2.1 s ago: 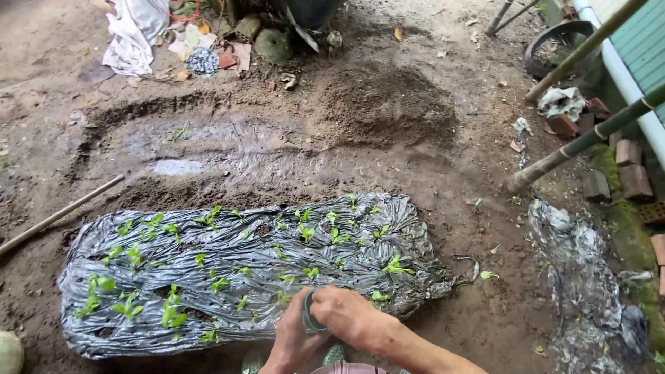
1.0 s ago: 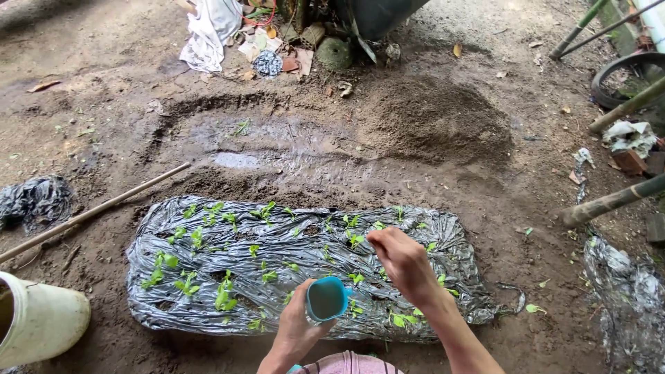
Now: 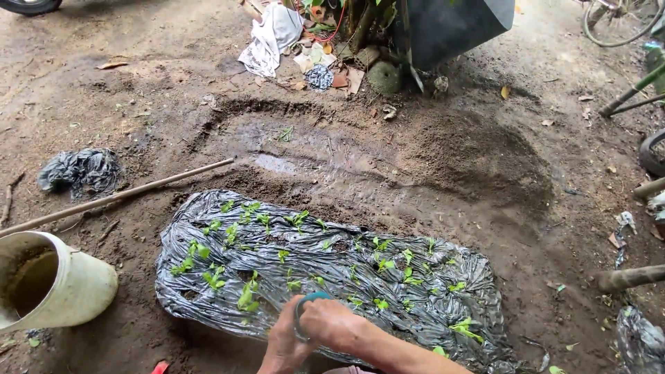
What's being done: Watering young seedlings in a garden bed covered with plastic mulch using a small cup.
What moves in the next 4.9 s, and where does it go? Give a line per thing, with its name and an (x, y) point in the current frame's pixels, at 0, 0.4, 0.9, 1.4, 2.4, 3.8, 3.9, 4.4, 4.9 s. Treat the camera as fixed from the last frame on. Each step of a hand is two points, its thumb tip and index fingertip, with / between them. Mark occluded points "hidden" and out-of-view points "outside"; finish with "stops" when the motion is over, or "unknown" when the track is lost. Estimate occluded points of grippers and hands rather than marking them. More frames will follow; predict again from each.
small teal plastic cup: (310, 314) (308, 310) (282, 312) (275, 309) hidden (341, 263) (342, 264) (311, 283) (303, 292)
left hand: (323, 333)/(308, 297) (317, 331)/(302, 294) (298, 331)/(274, 298) (290, 327)/(268, 293) (293, 304)/(293, 306) (179, 147)/(180, 147) (153, 138)/(152, 134) (291, 268)/(297, 267) (301, 313)/(297, 315)
right hand: (313, 332)/(314, 330) (309, 294)/(313, 294) (291, 200)/(295, 208) (306, 304)/(290, 298) (300, 314)/(298, 329) (357, 280)/(349, 290) (357, 281)/(349, 289) (326, 299)/(322, 308) (311, 310)/(306, 322)

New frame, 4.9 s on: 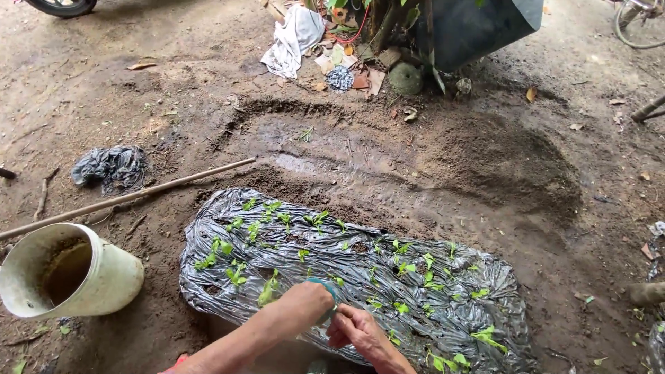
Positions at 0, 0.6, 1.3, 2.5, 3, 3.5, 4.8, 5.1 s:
small teal plastic cup: (326, 297) (364, 275) (344, 291) (487, 331) outside outside outside outside
left hand: (324, 317)/(320, 320) (222, 205)/(222, 201) (325, 289)/(342, 292) (425, 197)/(432, 199) outside outside outside outside
right hand: (334, 315)/(329, 327) (379, 294)/(368, 296) (355, 308)/(348, 317) (498, 362)/(481, 362) outside outside outside outside

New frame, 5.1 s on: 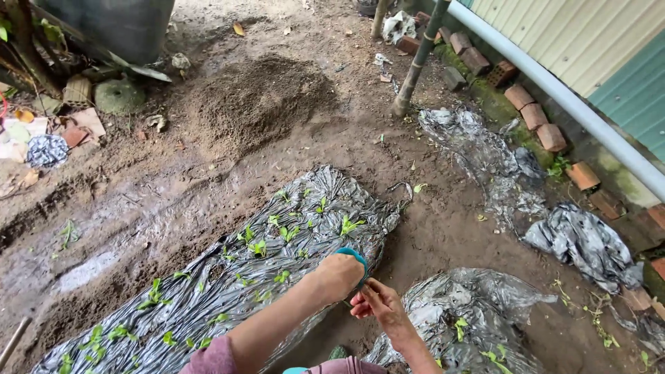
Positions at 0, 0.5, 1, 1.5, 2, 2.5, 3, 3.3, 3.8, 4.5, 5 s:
small teal plastic cup: (352, 265) (383, 260) (393, 259) (405, 266) (394, 286) (400, 355) outside outside outside outside outside
left hand: (346, 282)/(344, 287) (358, 189)/(367, 192) (333, 95)/(342, 92) (358, 176)/(361, 158) (376, 297)/(371, 299) (395, 337)/(396, 350) outside outside outside outside outside
right hand: (362, 285)/(355, 297) (395, 281)/(387, 288) (405, 281)/(397, 288) (418, 288)/(407, 293) (394, 316)/(379, 321) (397, 372)/(385, 371) outside outside outside outside outside

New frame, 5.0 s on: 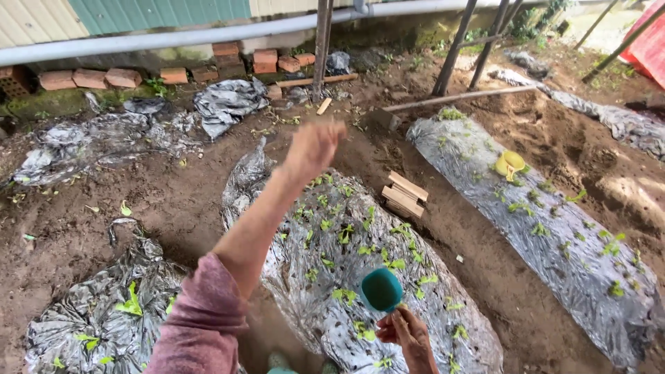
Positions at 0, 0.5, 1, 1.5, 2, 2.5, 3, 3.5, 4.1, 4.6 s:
small teal plastic cup: (381, 290) (380, 291) (356, 310) (355, 331) (346, 312) (311, 298) (282, 296) (290, 302) (333, 320) (325, 320)
left hand: (334, 127)/(334, 152) (347, 286)/(362, 238) (354, 342)/(357, 288) (363, 364)/(359, 308) (349, 343)/(342, 286) (315, 325)/(314, 278) (289, 322)/(283, 270) (312, 325)/(311, 285) (337, 348)/(334, 295) (331, 348)/(328, 297)
right hand: (395, 312)/(384, 318) (395, 310)/(386, 317) (382, 321)/(373, 319) (359, 344)/(354, 338) (365, 305)/(350, 301) (361, 178)/(362, 172) (343, 202)/(344, 192) (286, 294)/(291, 307) (382, 278)/(372, 272) (487, 218)/(486, 211)

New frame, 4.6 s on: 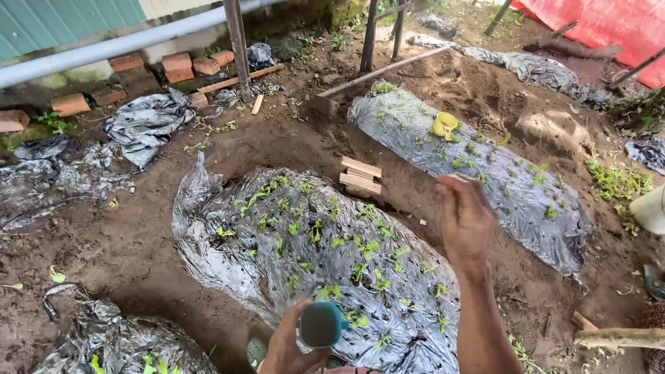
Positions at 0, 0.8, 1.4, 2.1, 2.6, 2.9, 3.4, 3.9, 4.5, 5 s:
small teal plastic cup: (320, 324) (313, 318) (307, 328) (303, 331) (306, 336) (306, 338) (310, 331) (304, 331) (333, 338) (342, 340)
left hand: (333, 349)/(316, 300) (332, 337)/(315, 301) (323, 352)/(296, 306) (319, 355)/(295, 312) (328, 358)/(306, 318) (328, 361)/(307, 319) (328, 355)/(297, 310) (323, 353)/(289, 311) (352, 361)/(326, 316) (360, 362)/(341, 323)
right hand: (448, 185)/(445, 178) (313, 321)/(310, 332) (349, 272)/(346, 262) (348, 286)/(339, 264) (321, 342)/(309, 345) (327, 341)/(318, 342) (381, 303)/(374, 296) (481, 230)/(477, 225) (346, 335)/(348, 345) (357, 347)/(351, 355)

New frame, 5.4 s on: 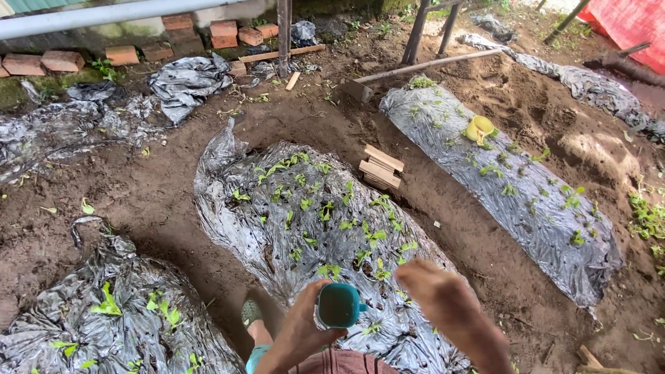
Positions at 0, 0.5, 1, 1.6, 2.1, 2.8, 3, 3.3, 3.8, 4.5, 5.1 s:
small teal plastic cup: (338, 305) (331, 302) (327, 302) (334, 311) (332, 314) (309, 310) (308, 312) (306, 308) (313, 305) (280, 286) (206, 270)
left hand: (349, 332)/(331, 282) (343, 327)/(324, 279) (340, 327)/(322, 282) (352, 335)/(340, 303) (344, 339)/(324, 291) (324, 334)/(301, 289) (323, 333)/(303, 290) (324, 329)/(305, 289) (329, 328)/(310, 285) (295, 306)/(270, 267) (225, 283)/(194, 257)
right hand: (409, 284)/(398, 279) (519, 250)/(517, 248) (460, 308)/(465, 295) (344, 322)/(342, 333) (369, 291)/(362, 286) (400, 209)/(395, 199) (345, 262)/(341, 249) (312, 305)/(313, 317) (332, 312)/(327, 319) (318, 194)/(310, 187) (267, 140)/(269, 135)

